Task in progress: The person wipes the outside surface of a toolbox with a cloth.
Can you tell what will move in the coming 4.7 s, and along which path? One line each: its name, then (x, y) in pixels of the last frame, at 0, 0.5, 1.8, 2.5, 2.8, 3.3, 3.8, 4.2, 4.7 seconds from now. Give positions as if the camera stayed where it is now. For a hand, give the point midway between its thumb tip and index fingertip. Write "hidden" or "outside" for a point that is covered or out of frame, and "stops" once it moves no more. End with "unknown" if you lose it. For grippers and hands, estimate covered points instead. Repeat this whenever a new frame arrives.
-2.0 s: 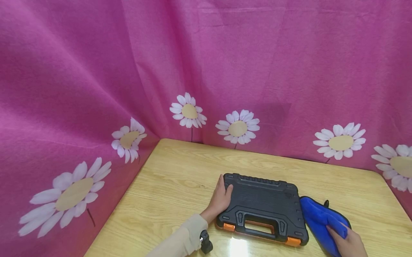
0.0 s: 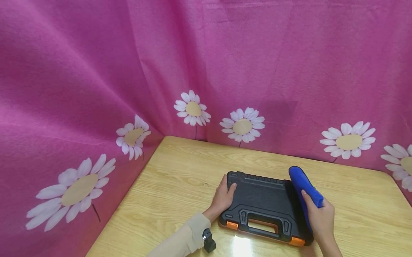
blue cloth with black trim: (305, 193) (295, 181) (254, 182) (251, 185) (251, 188) (253, 199) (254, 202) (256, 204) (262, 204)
right hand: (304, 187) (288, 178) (238, 175) (235, 184) (235, 188) (236, 200) (237, 208) (240, 211) (245, 208)

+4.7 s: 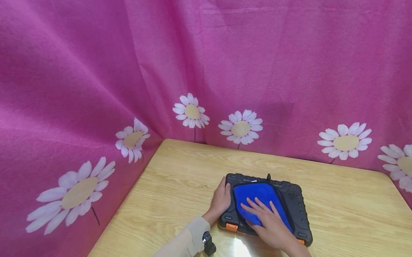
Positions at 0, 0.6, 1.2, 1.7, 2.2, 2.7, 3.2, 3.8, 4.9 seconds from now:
blue cloth with black trim: (261, 205) (263, 198) (265, 192) (267, 188) (273, 188) (276, 190) (281, 200) (288, 212) (293, 199)

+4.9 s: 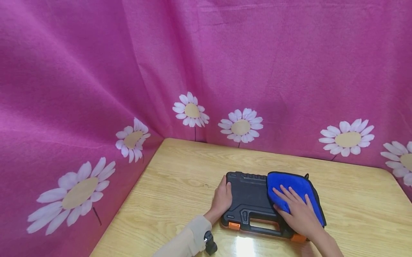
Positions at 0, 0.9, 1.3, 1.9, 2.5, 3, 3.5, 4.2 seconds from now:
blue cloth with black trim: (295, 197) (294, 187) (291, 183) (264, 171) (242, 170) (240, 170) (251, 170) (267, 171)
right hand: (272, 196) (273, 184) (273, 176) (257, 164) (235, 164) (232, 165) (243, 164) (258, 166)

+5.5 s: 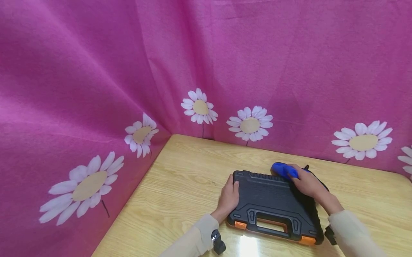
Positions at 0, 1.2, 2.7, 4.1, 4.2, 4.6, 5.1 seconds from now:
blue cloth with black trim: (293, 175) (313, 192) (323, 214) (329, 216) (327, 213) (317, 202) (280, 199)
right hand: (287, 169) (307, 176) (314, 196) (323, 200) (322, 196) (314, 187) (279, 187)

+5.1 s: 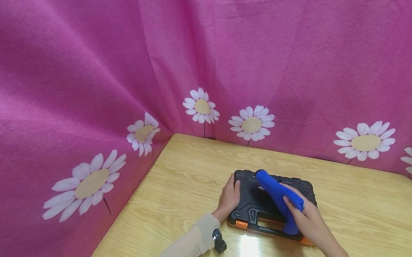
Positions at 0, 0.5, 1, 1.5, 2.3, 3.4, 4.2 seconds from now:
blue cloth with black trim: (281, 199) (260, 203) (257, 217) (257, 218) (266, 219) (284, 225) (297, 228)
right hand: (281, 186) (253, 203) (240, 226) (242, 230) (254, 232) (266, 243) (276, 247)

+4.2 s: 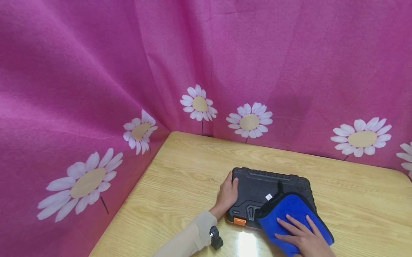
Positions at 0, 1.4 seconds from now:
blue cloth with black trim: (295, 224) (308, 228)
right hand: (274, 243) (289, 247)

